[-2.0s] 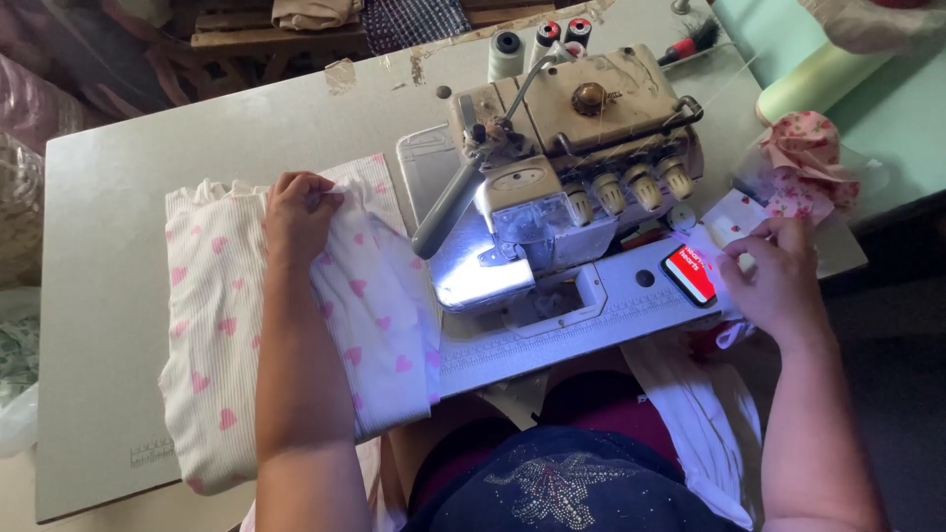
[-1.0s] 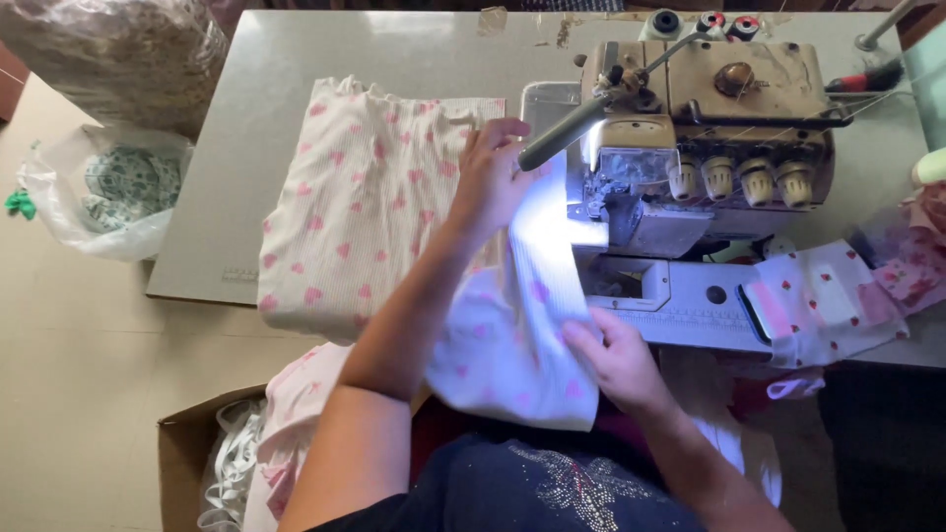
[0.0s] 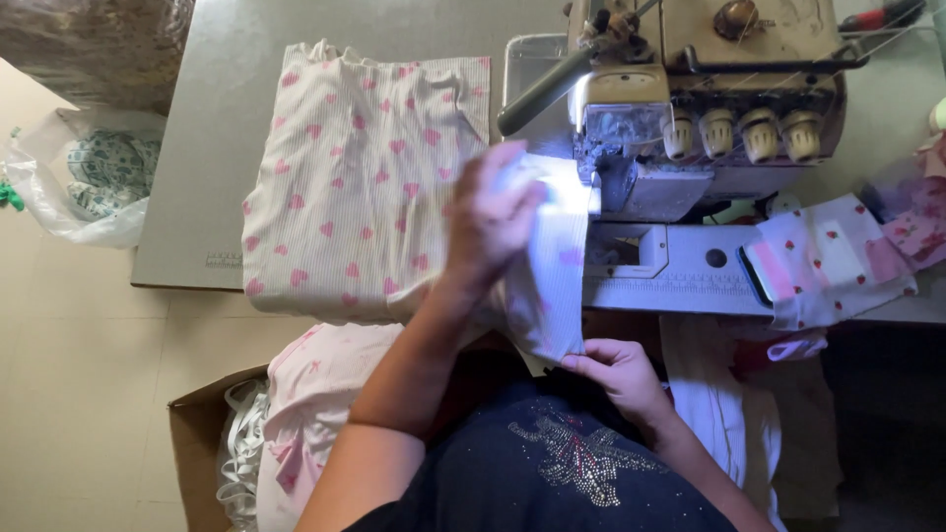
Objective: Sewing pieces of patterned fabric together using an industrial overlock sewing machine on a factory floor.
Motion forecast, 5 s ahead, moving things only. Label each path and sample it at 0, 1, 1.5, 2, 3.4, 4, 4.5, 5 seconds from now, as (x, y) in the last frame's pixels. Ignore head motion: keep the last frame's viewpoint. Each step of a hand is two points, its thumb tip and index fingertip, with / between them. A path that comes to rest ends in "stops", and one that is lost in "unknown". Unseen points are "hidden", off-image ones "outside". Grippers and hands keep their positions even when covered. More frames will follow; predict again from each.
white ribbed fabric piece with pink hearts: (540, 273) (440, 319) (490, 283) (498, 267) (492, 233) (503, 237) (508, 296) (550, 302)
left hand: (543, 186)/(526, 153) (338, 194)/(318, 168) (565, 215)/(566, 207) (563, 178)/(564, 170) (527, 323)/(561, 300) (537, 177)/(548, 155) (517, 236)/(530, 242) (524, 346)/(579, 247)
right hand: (563, 362)/(562, 355) (557, 278)/(558, 254) (531, 312)/(533, 297) (567, 312)/(565, 319) (568, 311)/(567, 313) (593, 200)/(576, 230) (500, 391)/(499, 362) (572, 369)/(560, 329)

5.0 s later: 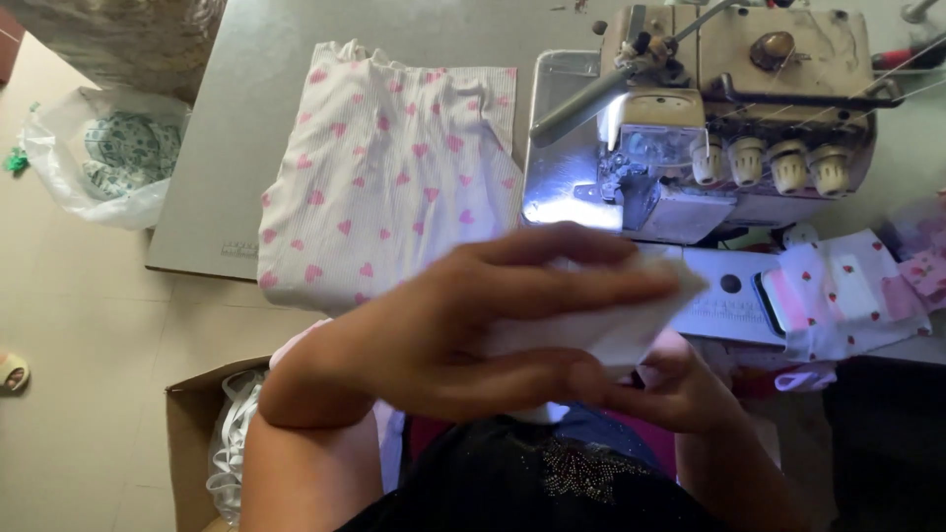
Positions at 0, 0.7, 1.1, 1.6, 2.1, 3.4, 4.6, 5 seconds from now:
white ribbed fabric piece with pink hearts: (591, 325) (479, 258) (483, 246) (524, 263) (529, 267) (491, 201) (568, 379) (517, 397)
left hand: (591, 376)/(655, 282) (600, 231)/(602, 223) (633, 257)/(624, 246) (614, 188)/(610, 177) (595, 168)/(599, 166) (567, 259)/(587, 235) (492, 409)/(511, 440) (347, 441)/(381, 407)
right hand: (597, 391)/(588, 350) (600, 262)/(625, 253) (633, 265)/(635, 255) (585, 300)/(586, 302) (616, 297)/(614, 289) (619, 224)/(600, 256) (805, 352)/(781, 332) (706, 427)/(702, 419)

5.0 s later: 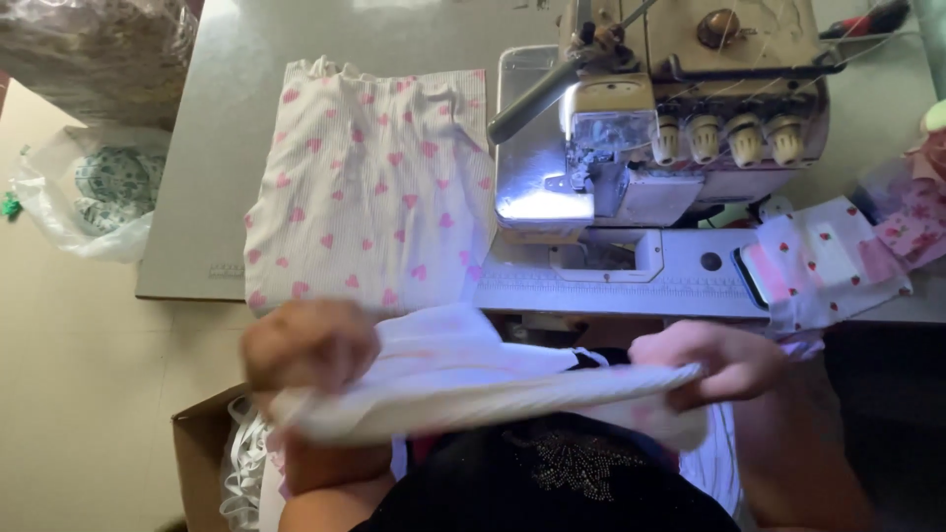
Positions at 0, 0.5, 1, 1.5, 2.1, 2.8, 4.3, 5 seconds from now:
white ribbed fabric piece with pink hearts: (480, 384) (561, 341) (589, 330) (554, 388) (527, 328) (546, 285) (543, 241) (536, 262)
left hand: (301, 437)/(343, 404) (576, 315)/(580, 299) (421, 347)/(374, 352) (608, 365)/(619, 352) (537, 276)/(551, 263) (560, 197)/(556, 194) (533, 351)/(504, 327) (503, 388)/(500, 370)
right hand: (674, 399)/(672, 392) (608, 340)/(613, 322) (748, 307)/(734, 305) (617, 265)/(615, 245) (534, 336)/(545, 332) (572, 365)/(553, 353) (539, 332)/(557, 352) (550, 390)/(551, 386)

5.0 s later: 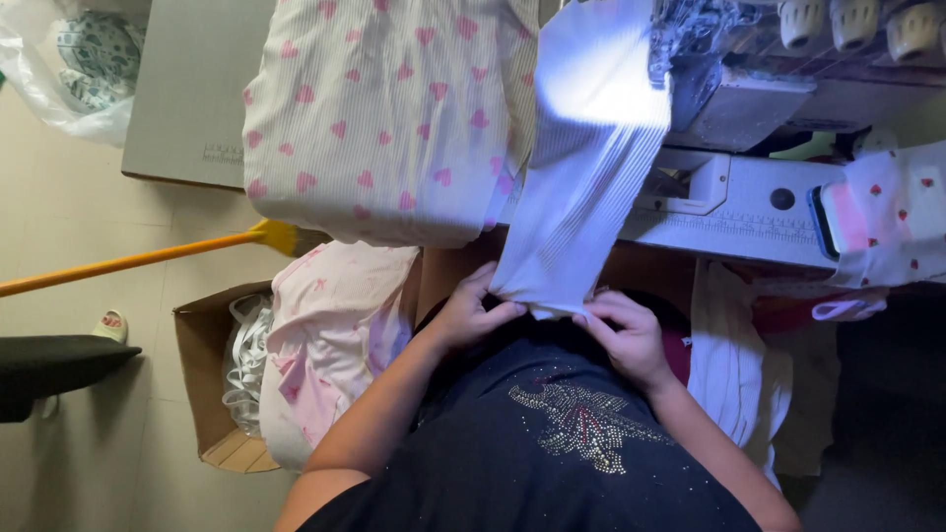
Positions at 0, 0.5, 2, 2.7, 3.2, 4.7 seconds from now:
white ribbed fabric piece with pink hearts: (579, 170) (579, 199) (589, 124) (584, 107) (599, 126) (592, 83)
left hand: (522, 309)/(520, 290) (534, 334)/(529, 317) (537, 225)/(510, 195) (564, 35)/outside (611, 72)/(612, 50) (554, 169)/(597, 111)
right hand: (576, 315)/(577, 312) (580, 345)/(592, 331) (622, 230)/(636, 226) (607, 165)/(645, 147) (622, 218)/(621, 227) (626, 263)/(663, 209)

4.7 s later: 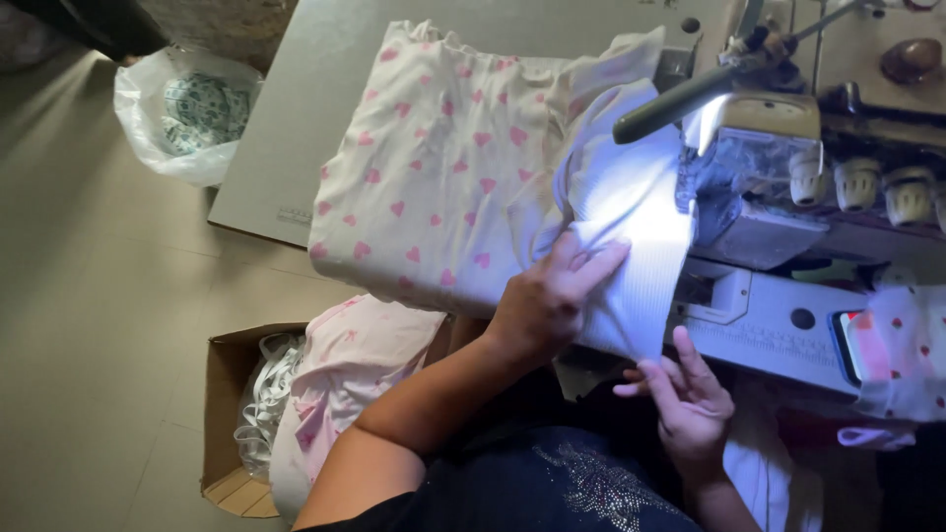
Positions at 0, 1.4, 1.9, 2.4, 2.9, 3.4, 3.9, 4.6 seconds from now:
white ribbed fabric piece with pink hearts: (621, 214) (614, 291) (669, 372) (706, 428) (731, 442) (757, 457) stops
white ribbed fabric piece with pink hearts: (436, 170) (436, 170) (477, 195) (480, 190) (458, 173) (592, 303) (513, 252) (542, 293)
left hand: (583, 289)/(623, 247) (590, 331)/(586, 327) (545, 53)/(546, 51) (512, 60)/(511, 52) outside (661, 219)/(669, 210) (257, 240)/(230, 187) (508, 226)/(538, 177)
right hand: (642, 373)/(679, 329) (595, 376)/(740, 312) unknown

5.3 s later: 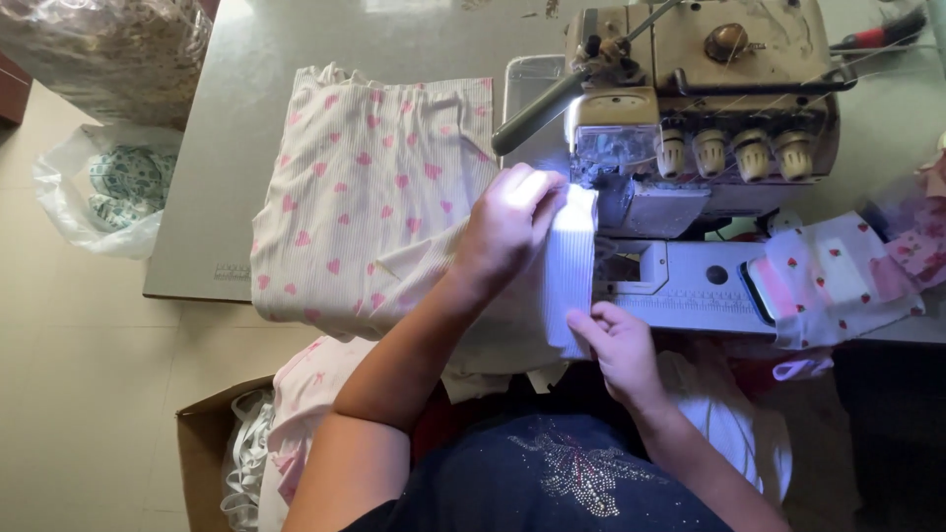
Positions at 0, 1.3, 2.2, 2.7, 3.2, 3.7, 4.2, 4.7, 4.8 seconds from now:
white ribbed fabric piece with pink hearts: (525, 296) (507, 259) (503, 261) (486, 321) (510, 383) (429, 257) (469, 264) (455, 254) (467, 270)
left hand: (568, 197)/(565, 186) (539, 356)/(521, 331) (516, 219)/(533, 207) (498, 272)/(498, 269) (459, 309)/(499, 298) (526, 254)/(532, 237) (475, 259)/(483, 254) (520, 286)/(523, 286) (548, 256)/(552, 253)
right hand: (570, 313)/(574, 320) (571, 396)/(579, 400) (588, 224)/(567, 254) (484, 467)/(475, 430) (556, 459)/(572, 450) (579, 240)/(574, 255) (530, 334)/(528, 315) (518, 349)/(559, 279) (521, 327)/(527, 316)

